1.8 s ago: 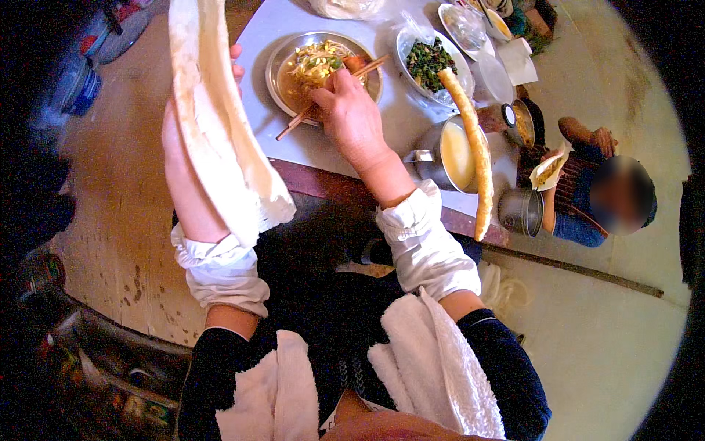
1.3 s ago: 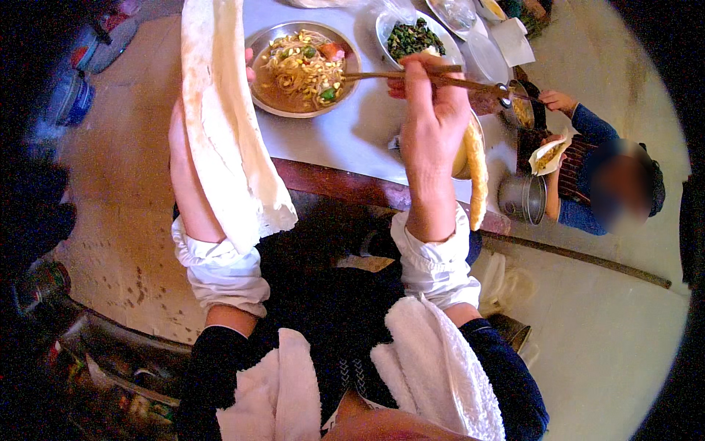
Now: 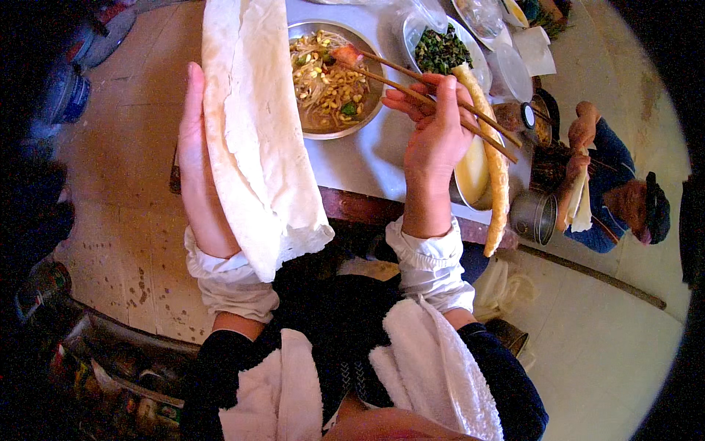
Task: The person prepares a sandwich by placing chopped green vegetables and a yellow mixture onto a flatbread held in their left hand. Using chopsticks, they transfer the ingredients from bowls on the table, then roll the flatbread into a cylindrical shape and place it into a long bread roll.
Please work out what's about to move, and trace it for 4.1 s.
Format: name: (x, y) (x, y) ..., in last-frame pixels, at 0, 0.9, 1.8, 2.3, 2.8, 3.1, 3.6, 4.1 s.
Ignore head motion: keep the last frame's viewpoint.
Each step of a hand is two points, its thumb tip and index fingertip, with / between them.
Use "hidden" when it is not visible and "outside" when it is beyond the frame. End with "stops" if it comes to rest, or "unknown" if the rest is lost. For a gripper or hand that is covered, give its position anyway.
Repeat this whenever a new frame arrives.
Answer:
folded thin flatbread: (259, 138) (267, 113) (266, 121) (190, 141) (204, 141) (216, 150) (218, 204) (227, 211)
pair of wooden chopsticks: (438, 104) (467, 233) (535, 251) (396, 192) (380, 192) (417, 219) (406, 213) (441, 237)
steel bowl of bean sprouts: (326, 79) (326, 79) (326, 79) (326, 79) (325, 120) (332, 127) stops
large steel mug: (475, 173) (475, 173) (475, 173) (475, 173) (475, 173) (475, 173) (475, 173) (456, 159)
long fried dough stick: (496, 157) (496, 157) (496, 157) (496, 157) (496, 157) (496, 157) (496, 157) (470, 144)
left hand: (195, 71)/(256, 53) (220, 75)/(272, 58) (204, 75)/(249, 53) (125, 112)/(168, 62) (168, 75)/(197, 57) (162, 105)/(197, 75) (150, 169)/(192, 124) (163, 174)/(214, 131)
right hand: (453, 81)/(426, 79) (468, 123)/(446, 196) (599, 231)/(554, 248) (384, 144)/(368, 145) (363, 155)/(356, 176) (398, 209)/(393, 226) (423, 173)/(398, 161) (450, 202)/(436, 213)

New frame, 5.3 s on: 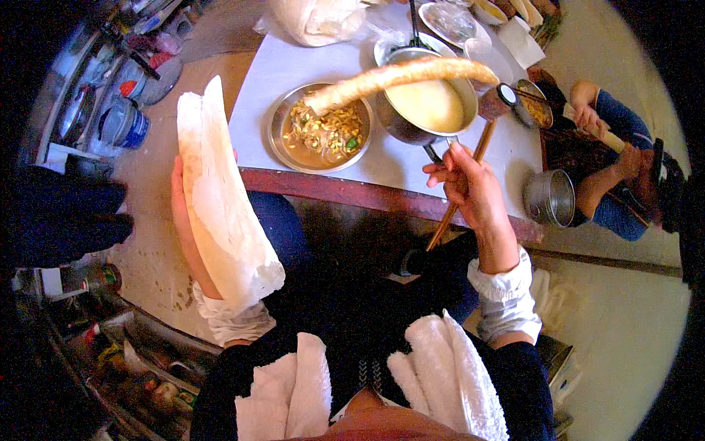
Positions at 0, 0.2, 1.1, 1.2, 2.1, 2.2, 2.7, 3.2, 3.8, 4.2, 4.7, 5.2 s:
folded thin flatbread: (222, 201) (204, 199) (200, 182) (202, 180) (323, 197) (331, 201) (407, 172) (396, 157) (366, 159) (345, 152) (345, 152) (415, 165)
pair of wooden chopsticks: (462, 185) (428, 140) (366, 71) (371, 73) (532, 179) (535, 180) (488, 113) (554, 149) (447, 123) (421, 83) (351, 57) (518, 85)
large steel mug: (425, 99) (373, 61) (299, 57) (304, 57) (294, 56) stops
long fried dough stick: (399, 73) (339, 40) (272, 58) (273, 59) (270, 53) stops
left hand: (179, 160)/(211, 139) (165, 159)/(195, 139) (168, 154)/(197, 141) (169, 154)/(198, 141) (292, 129)/(339, 125) (304, 128)/(347, 126) (379, 109)/(393, 110) (359, 111)/(374, 104) (317, 112)/(341, 103) (295, 115)/(321, 102) (300, 118)/(326, 108) (379, 112)/(398, 111)
right hand: (458, 143)/(451, 164) (412, 93)/(412, 118) (338, 53)/(347, 67) (343, 53)/(351, 69) (566, 169)/(539, 167) (560, 171)/(540, 171) (484, 99)/(480, 97) (544, 114)/(523, 129) (456, 99)/(454, 108) (418, 52)/(424, 62) (344, 38)/(348, 44) (528, 64)/(515, 73)

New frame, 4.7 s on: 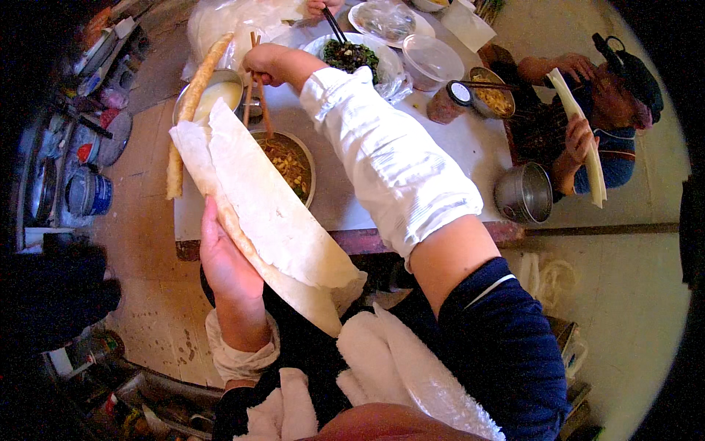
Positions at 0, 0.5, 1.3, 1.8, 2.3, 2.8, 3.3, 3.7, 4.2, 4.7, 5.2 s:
folded thin flatbread: (264, 215) (342, 201) (348, 128) (342, 132) (342, 130) (345, 129) (346, 131) (349, 132) (344, 132) stops
pair of wooden chopsticks: (258, 88) (440, 73) (437, 113) (431, 113) (390, 77) (388, 71) (396, 87) (409, 107) (380, 85) (407, 108) (393, 128)
portion of chopped greens: hidden hidden hidden hidden hidden hidden (330, 88) (321, 116) stops
left hand: (207, 201)/(232, 174) (286, 159)/(310, 145) (317, 105)/(323, 106) (332, 117)/(327, 111) (334, 126)/(328, 114) (337, 125)/(333, 112) (339, 126)/(334, 113) (336, 132)/(333, 120) (338, 133)/(334, 117) (334, 137)/(331, 121) (333, 138)/(331, 121)
right hand: (245, 71)/(251, 75) (446, 43)/(434, 58) (413, 101)/(405, 103) (421, 96)/(415, 102) (371, 69)/(373, 73) (375, 63)/(377, 65) (383, 76)/(381, 81) (392, 93)/(391, 98) (364, 75)/(367, 80) (396, 93)/(395, 98) (385, 114)/(385, 115)

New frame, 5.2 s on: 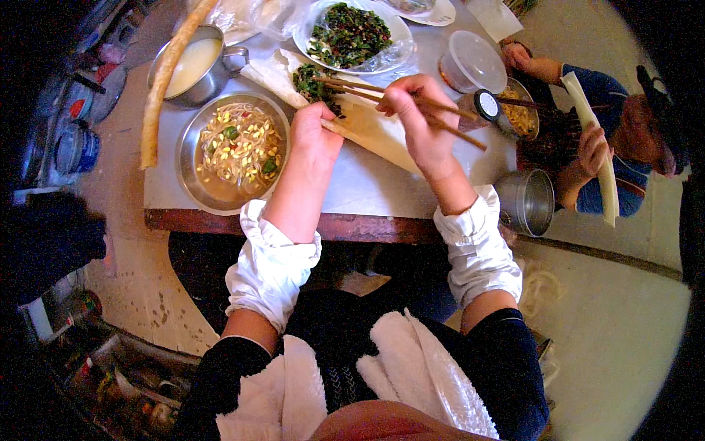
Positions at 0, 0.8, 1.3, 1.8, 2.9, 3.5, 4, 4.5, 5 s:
folded thin flatbread: (344, 108) (352, 107) (348, 111) (346, 114) (341, 115) (351, 187) (314, 258) (158, 265) (117, 284)
pair of wooden chopsticks: (402, 107) (443, 105) (417, 102) (412, 107) (384, 112) (470, 170) (404, 238) (88, 280) (65, 331)
portion of chopped greens: (315, 86) (319, 82) (319, 85) (321, 87) (319, 90) (322, 139) (270, 204) (78, 276) (69, 320)
left hand: (330, 109)/(332, 89) (331, 107)/(336, 88) (330, 109)/(332, 94) (333, 108)/(336, 97) (335, 115)/(336, 103) (319, 179)/(329, 144) (206, 180)/(275, 163) (78, 258)/(80, 229) (69, 311)/(66, 278)
right hand: (394, 88)/(394, 90) (452, 84)/(447, 90) (407, 85)/(409, 88) (396, 91)/(401, 94) (362, 105)/(370, 101) (508, 154)/(487, 146) (445, 225)/(416, 219) (61, 279)/(81, 275) (57, 347)/(67, 341)

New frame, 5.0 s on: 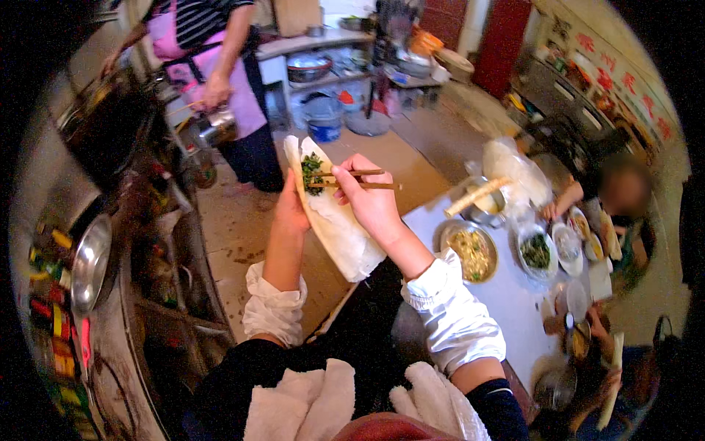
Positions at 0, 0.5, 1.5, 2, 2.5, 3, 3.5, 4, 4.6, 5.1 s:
folded thin flatbread: (333, 212) (436, 314) (448, 309) (444, 313) (439, 314) (438, 312) (450, 317) stops
pair of wooden chopsticks: (355, 180) (518, 329) (516, 344) (483, 376) (476, 385) (489, 380) (531, 337) (543, 309) (544, 311) (532, 311)
portion of chopped greens: (313, 174) (454, 267) (467, 278) (452, 294) (444, 301) (444, 302) (454, 309) stops
left hand: (289, 168)/(313, 163) (434, 241)/(460, 255) (452, 245)/(477, 260) (450, 246)/(473, 258) (446, 242)/(468, 256) (444, 240)/(469, 252) (462, 256)/(483, 277) (462, 264)/(482, 285) stops
right hand: (335, 168)/(338, 178) (546, 329)/(538, 326) (534, 345)/(528, 347) (500, 381)/(496, 381) (502, 387)/(497, 387) (533, 393)/(520, 384) (543, 330)/(542, 331) (563, 300)/(558, 300) (560, 303)/(554, 304) (548, 302)/(543, 304)

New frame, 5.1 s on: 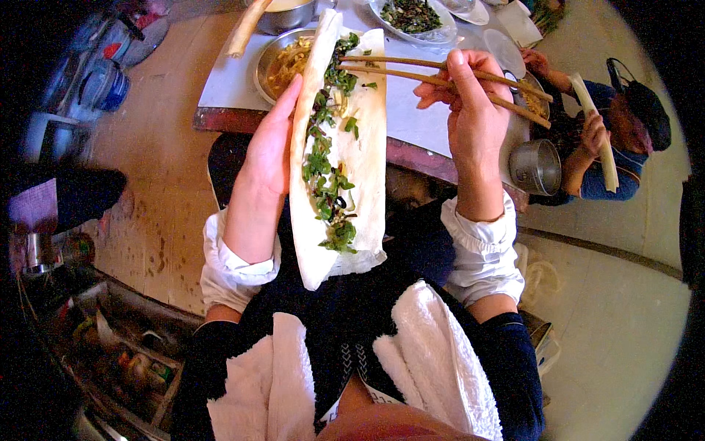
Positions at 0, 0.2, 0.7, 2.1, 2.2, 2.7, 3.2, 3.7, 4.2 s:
folded thin flatbread: (338, 152) (335, 153) (331, 154) (242, 172) (250, 164) (262, 169) (261, 158) (266, 159) (267, 157)
pair of wooden chopsticks: (446, 77) (443, 100) (429, 136) (379, 113) (391, 116) (457, 134) (433, 122) (434, 112) (444, 103)
steel bowl of bean sprouts: (283, 66) (283, 66) (283, 66) (326, 79) (337, 81) (346, 95) stops
portion of chopped greens: (328, 146) (324, 148) (318, 151) (235, 171) (244, 166) (250, 162) (249, 151) (253, 151) (255, 151)
left hand: (301, 81)/(347, 83) (297, 82)/(342, 82) (285, 82)/(331, 79) (186, 132)/(221, 105) (196, 127)/(232, 107) (203, 116)/(238, 99) (195, 104)/(230, 84) (198, 106)/(238, 84) (198, 105)/(237, 81)
right hand: (466, 57)/(457, 62) (458, 75)/(449, 78) (468, 107)/(457, 112) (378, 84)/(381, 95) (389, 84)/(391, 95) (483, 89)/(465, 100) (454, 116)/(442, 109) (462, 100)/(440, 102) (478, 85)/(454, 85)

